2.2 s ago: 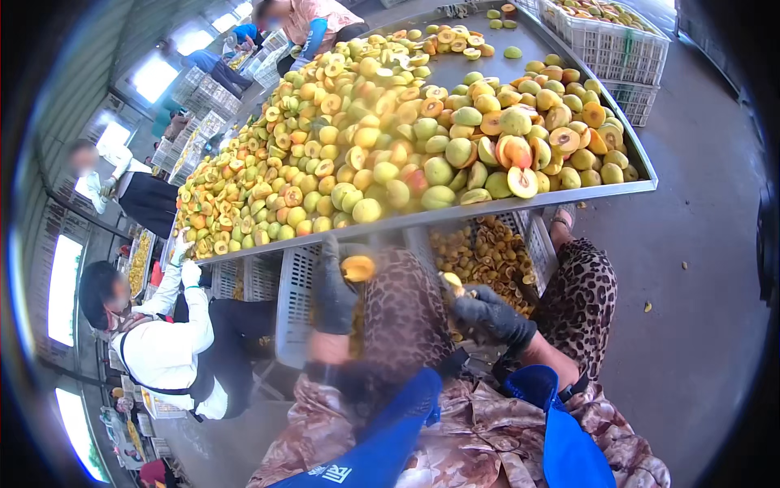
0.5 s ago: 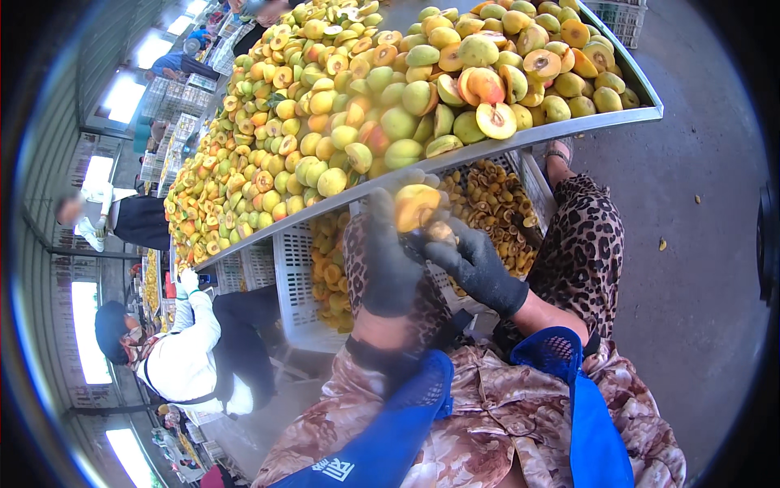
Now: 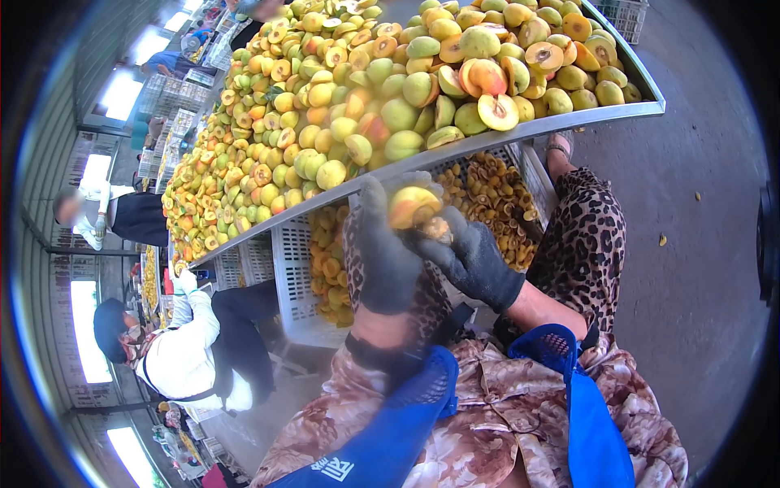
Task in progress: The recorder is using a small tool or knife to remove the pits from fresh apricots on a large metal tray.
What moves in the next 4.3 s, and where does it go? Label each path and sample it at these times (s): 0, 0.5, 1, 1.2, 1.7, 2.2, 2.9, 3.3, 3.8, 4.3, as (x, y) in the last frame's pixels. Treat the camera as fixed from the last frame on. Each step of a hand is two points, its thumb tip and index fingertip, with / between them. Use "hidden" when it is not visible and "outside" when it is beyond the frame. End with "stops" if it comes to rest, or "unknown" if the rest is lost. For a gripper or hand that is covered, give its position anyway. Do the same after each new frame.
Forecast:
small pitting tool: (435, 227) (438, 221) (440, 228) (438, 232) (445, 229) (440, 225) (434, 220) (419, 247) (429, 239) (440, 228)
red-blushed yellow apricot half: (413, 205) (419, 209) (416, 222) (417, 225) (434, 210) (427, 238) (295, 239) hidden hidden hidden
yellow-green apricot half: hidden hidden hidden hidden hidden hidden hidden (308, 155) (374, 204) (415, 217)
left hand: (360, 183)/(420, 180) (388, 189)/(425, 181) (427, 219)/(428, 200) (390, 200)/(426, 199) (384, 162)/(435, 181) (408, 168)/(433, 201) (264, 220)/(285, 217) (309, 168)/(306, 142) (361, 201)/(387, 182) (410, 219)/(413, 191)
right hand: (422, 249)/(434, 227) (425, 240)/(441, 221) (422, 247)/(436, 233) (422, 248)/(424, 236) (440, 239)/(421, 236) (430, 260)/(422, 261) (433, 242)/(431, 262) (416, 249)/(422, 266) (420, 253)/(413, 257) (421, 247)/(419, 239)

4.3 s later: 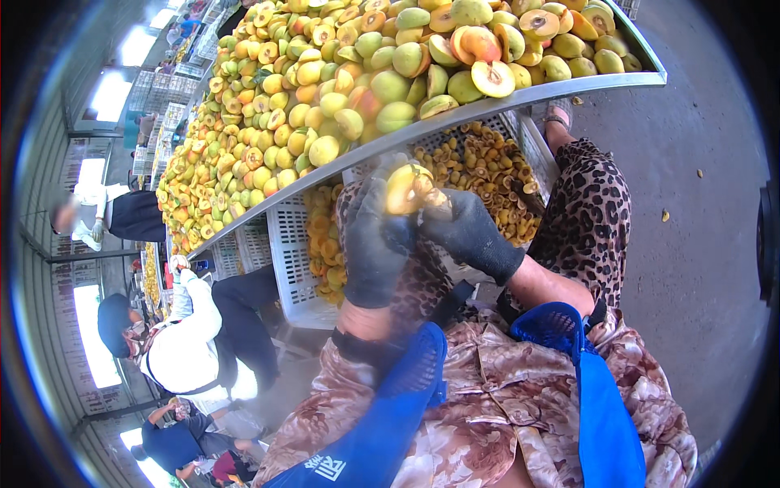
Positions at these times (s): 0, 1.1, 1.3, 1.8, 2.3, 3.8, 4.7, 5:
small pitting tool: (436, 201) (430, 219) (433, 216) (433, 220) (461, 226) (452, 200) (432, 206) (430, 208)
yellow-green apricot half: (408, 189) (419, 199) (422, 193) (424, 196) (459, 192) hidden hidden hidden
yellow apricot half: hidden hidden hidden hidden hidden (285, 102) (413, 188) (409, 187)
left hand: (402, 191)/(405, 163) (392, 166)/(423, 173) (395, 168)/(427, 173) (394, 157)/(427, 167) (482, 164)/(474, 155) (295, 105)/(291, 97) (404, 187)/(410, 162) (385, 168)/(415, 162)
right hand: (417, 222)/(415, 213) (412, 222)/(404, 219) (414, 237)/(403, 221) (419, 260)/(404, 232) (437, 260)/(420, 233) (438, 225)/(442, 226) (409, 214)/(416, 218) (407, 211)/(410, 217)

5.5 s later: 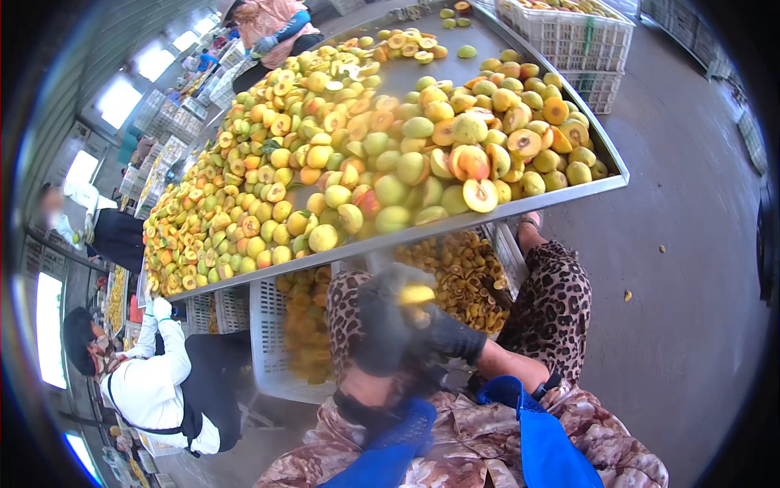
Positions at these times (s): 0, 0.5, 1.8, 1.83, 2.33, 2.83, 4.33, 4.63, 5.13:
small pitting tool: (418, 316) (418, 332) (417, 304) (417, 301) (428, 298) (417, 336) hidden (434, 304) (426, 292)
yellow apricot half: (416, 295) (325, 313) hidden hidden hidden hidden hidden hidden hidden
yellow-orange apricot half: hidden hidden (375, 259) (382, 264) (428, 281) (392, 305) hidden hidden hidden
yellow-green apricot half: hidden hidden hidden hidden hidden hidden (331, 168) (325, 200) (413, 272)
left hand: (401, 269)/(424, 282) (301, 295)/(327, 304) (362, 255)/(380, 238) (365, 257)/(385, 242) (432, 269)/(436, 263) (352, 278)/(393, 300) (335, 179)/(335, 152) (309, 194)/(325, 184) (397, 262)/(414, 250)
right hand: (402, 342)/(391, 315) (410, 357)/(414, 359) (400, 319)/(402, 320) (401, 317)/(403, 318) (407, 305)/(407, 303) (419, 362)/(406, 347) (448, 335)/(455, 334) (423, 321)/(429, 317) (411, 307)/(412, 303)

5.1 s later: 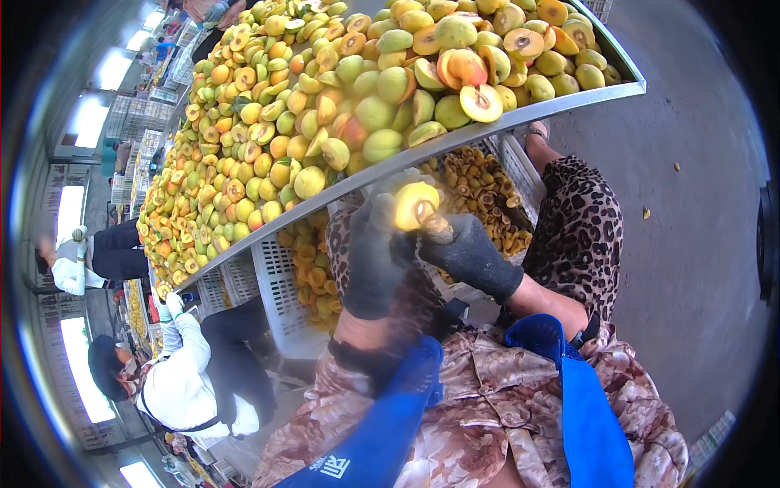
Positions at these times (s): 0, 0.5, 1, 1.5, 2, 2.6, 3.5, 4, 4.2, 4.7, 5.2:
small pitting tool: (435, 224) (441, 222) (441, 225) (438, 224) (454, 253) (449, 241) (442, 227) (455, 207) (437, 248) (454, 227) (444, 235)
yellow-green apricot half: (416, 205) (431, 203) (431, 205) (436, 205) (458, 233) (291, 264) hidden hidden hidden hidden hidden
yellow apricot half: hidden hidden hidden hidden hidden hidden (296, 154) (398, 243) (408, 228) (420, 235) (421, 220)
left hand: (394, 195)/(413, 177) (418, 194)/(432, 179) (403, 182)/(437, 183) (404, 174)/(442, 188) (441, 185)/(457, 206) (265, 223)/(269, 226) (311, 164)/(297, 137) (410, 250)/(396, 221) (416, 241)/(401, 209) (409, 224)/(412, 207) (410, 217)/(420, 206)
right hand: (420, 244)/(421, 240) (417, 236)/(418, 237) (417, 238)/(418, 231) (421, 238)/(418, 226) (438, 289)/(424, 263) (460, 267)/(461, 258) (421, 253)/(423, 250) (429, 233)/(433, 224) (430, 266)/(432, 261) (442, 245)/(443, 239) (435, 252)/(432, 249)

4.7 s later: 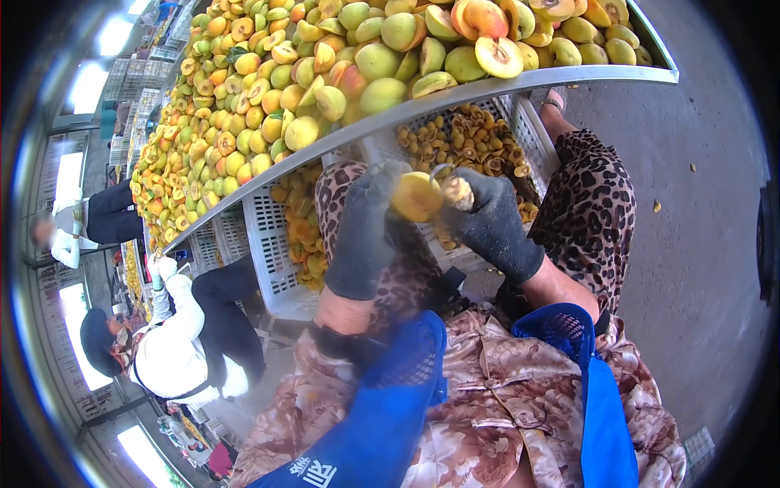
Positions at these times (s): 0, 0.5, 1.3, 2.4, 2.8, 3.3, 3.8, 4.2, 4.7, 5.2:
small pitting tool: (456, 190) (444, 199) (445, 205) (459, 208) (464, 212) (457, 221) (451, 230) (464, 211) (481, 213) (461, 207)
yellow apricot half: (417, 196) (419, 180) (437, 180) (465, 187) (470, 192) (481, 207) (422, 214) hidden hidden hidden
left hand: (405, 183)/(410, 165) (407, 175)/(419, 164) (404, 144)/(441, 161) (470, 148)/(477, 160) (479, 147)/(485, 166) (499, 169)/(492, 178) (405, 161)/(430, 196) (242, 188)/(245, 180) (234, 74)/(228, 74) (286, 54)/(290, 49)
right hand: (441, 209)/(443, 202) (432, 216)/(429, 212) (420, 217)/(416, 209) (438, 240)/(425, 223) (441, 247)/(432, 240) (447, 246)/(434, 226) (428, 248)/(421, 232) (463, 227)/(465, 215) (470, 229)/(476, 214) (454, 222)/(461, 209)

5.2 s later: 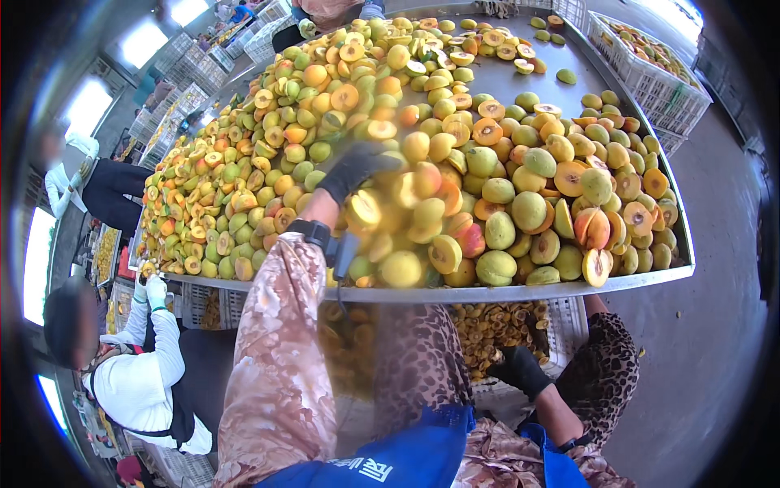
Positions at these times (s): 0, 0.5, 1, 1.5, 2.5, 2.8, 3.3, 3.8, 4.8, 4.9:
small pitting tool: (497, 356) (545, 348) (545, 343) (536, 369) (513, 391) (517, 378) (504, 373) (494, 369) (534, 377) (545, 371)
yellow-green apricot half: hidden (460, 194) (502, 354) (530, 356) (511, 380) (520, 364) (524, 413) hidden hidden hidden
left hand: (394, 161)/(394, 155) (468, 218)/(468, 190) (484, 341)/(506, 322) (511, 347)/(530, 323) (513, 343)/(522, 361) (490, 335)/(528, 348) (528, 369)/(544, 393) (398, 247)/(387, 215) (515, 327)/(530, 305) (512, 332)/(535, 320)
right hand: (489, 368)/(496, 357) (518, 362)/(517, 364) (530, 356)/(532, 339) (527, 384)/(511, 388) (511, 406)/(504, 405) (509, 389)/(501, 390) (515, 419)/(497, 398) (488, 384)/(492, 374) (523, 394)/(517, 385) (532, 386)/(524, 376)

